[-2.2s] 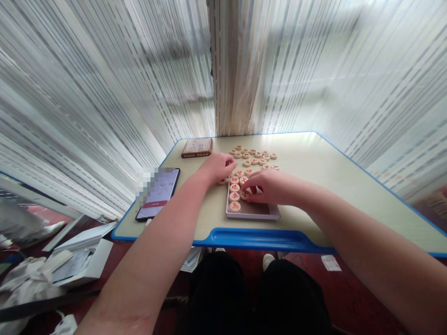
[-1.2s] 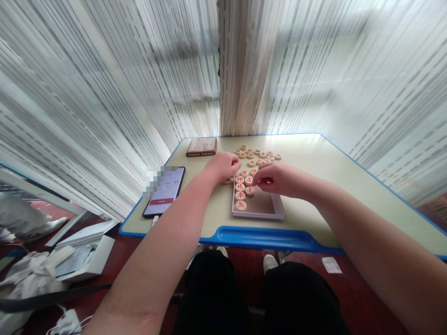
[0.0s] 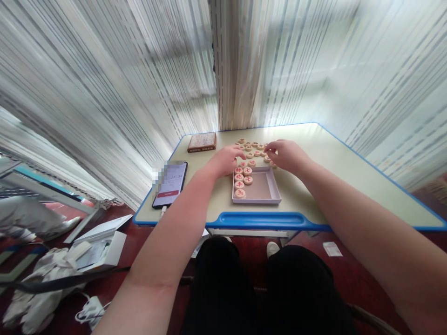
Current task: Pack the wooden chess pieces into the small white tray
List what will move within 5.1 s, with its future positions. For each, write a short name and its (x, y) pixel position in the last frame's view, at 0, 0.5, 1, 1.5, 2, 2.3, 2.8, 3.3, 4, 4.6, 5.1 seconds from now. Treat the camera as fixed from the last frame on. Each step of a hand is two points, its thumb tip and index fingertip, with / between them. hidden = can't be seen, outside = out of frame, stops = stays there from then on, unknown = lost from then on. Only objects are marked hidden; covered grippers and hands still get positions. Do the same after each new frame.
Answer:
round wooden chess piece with red character: (272, 165) (272, 165) (274, 164) (271, 164) (255, 170) (249, 179) stops
right hand: (270, 152)/(265, 152) (277, 154)/(271, 154) (272, 164)/(274, 163) (270, 166)/(273, 165) (253, 174)/(251, 167) (248, 184)/(248, 177) (246, 181)/(250, 176) (247, 181)/(250, 181) (250, 181)/(249, 181) (251, 171)/(246, 173) (251, 168)/(246, 169)

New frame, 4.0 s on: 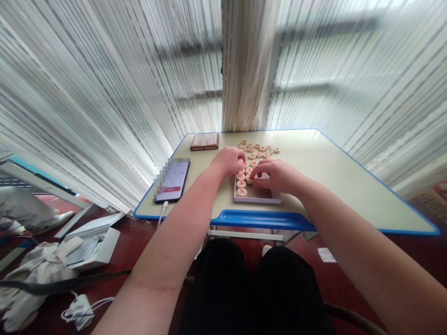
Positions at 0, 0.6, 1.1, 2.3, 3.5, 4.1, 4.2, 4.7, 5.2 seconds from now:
left hand: (239, 161)/(244, 163) (239, 161)/(243, 164) (237, 162)/(243, 165) (233, 166)/(247, 166) (234, 164)/(243, 160) (244, 161)/(245, 161) (245, 161)/(245, 161) (243, 142)/(246, 144) (247, 154)/(246, 156)
right hand: (252, 180)/(251, 180) (253, 171)/(248, 172) (254, 168)/(248, 169) (267, 168)/(257, 169) (256, 154)/(254, 163) (258, 155)/(255, 165) (258, 156)/(256, 166) (257, 161)/(256, 163) (259, 159)/(257, 163)

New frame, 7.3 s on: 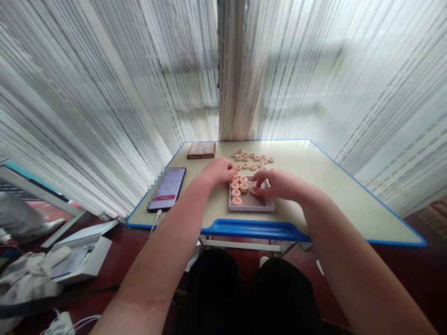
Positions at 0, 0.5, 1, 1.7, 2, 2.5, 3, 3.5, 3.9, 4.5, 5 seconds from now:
round wooden chess piece with red character: (254, 191) (251, 194) (248, 196) stops
left hand: (232, 171)/(231, 176) (233, 171)/(231, 175) (234, 171)/(231, 175) (233, 170)/(231, 175) (233, 171)/(232, 175) (233, 171)/(232, 175) (233, 172)/(232, 175) (233, 171)/(231, 176) (233, 171)/(231, 176) (236, 171)/(234, 175) (243, 166)/(236, 175)
right hand: (255, 192)/(251, 185) (257, 196)/(256, 192) (252, 196)/(253, 194) (246, 198)/(245, 199) (246, 199)/(245, 198) (247, 196)/(244, 197) (247, 196)/(243, 198) (247, 188)/(245, 188) (244, 187)/(244, 186) (252, 174)/(248, 174) (253, 163)/(249, 170)

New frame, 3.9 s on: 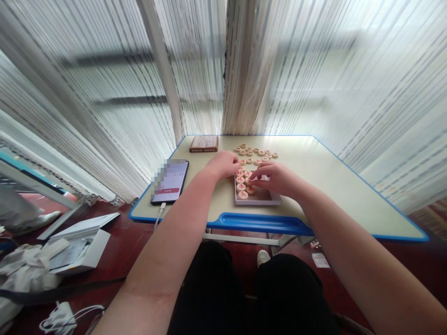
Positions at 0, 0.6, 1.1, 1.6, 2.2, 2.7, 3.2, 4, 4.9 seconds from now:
round wooden chess piece with red character: hidden hidden hidden hidden (258, 165) (256, 178) (251, 189) stops
left hand: (238, 165)/(236, 170) (241, 164)/(239, 169) (249, 160)/(240, 169) (245, 155)/(241, 165) (242, 160)/(239, 164) (241, 164)/(238, 164) stops
right hand: (251, 181)/(250, 181) (257, 168)/(253, 169) (258, 157)/(253, 164) (256, 160)/(255, 170) (261, 165)/(255, 166) (256, 180)/(255, 175) (251, 196)/(252, 191) (254, 194)/(249, 186) (257, 192)/(253, 191)

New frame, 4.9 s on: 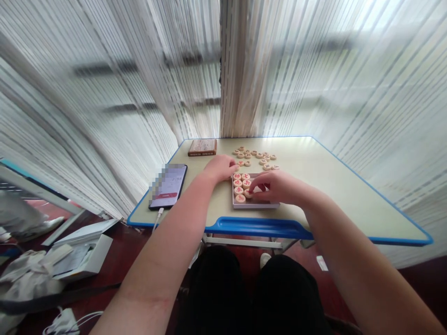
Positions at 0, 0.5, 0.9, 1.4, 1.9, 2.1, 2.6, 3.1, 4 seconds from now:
round wooden chess piece with red character: hidden hidden hidden hidden hidden hidden hidden (235, 168) (247, 167)
left hand: (238, 168)/(235, 169) (238, 168)/(235, 169) (239, 166)/(236, 168) (242, 165)/(237, 170) (240, 166)/(237, 169) (239, 166)/(238, 169) (237, 165)/(237, 168) (238, 168)/(235, 167) (247, 168)/(250, 160)
right hand: (254, 195)/(250, 195) (252, 195)/(253, 194) (249, 194)/(253, 192) (249, 194)/(253, 193) (248, 195)/(250, 193) (248, 195)/(249, 192) (256, 174)/(257, 179) (258, 175)/(252, 174) (251, 169)/(250, 163)

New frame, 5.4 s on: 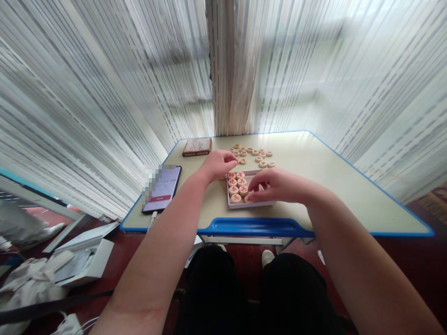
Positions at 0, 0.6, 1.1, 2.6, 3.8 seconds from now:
right hand: (253, 196)/(250, 195) (258, 198)/(255, 204) unknown

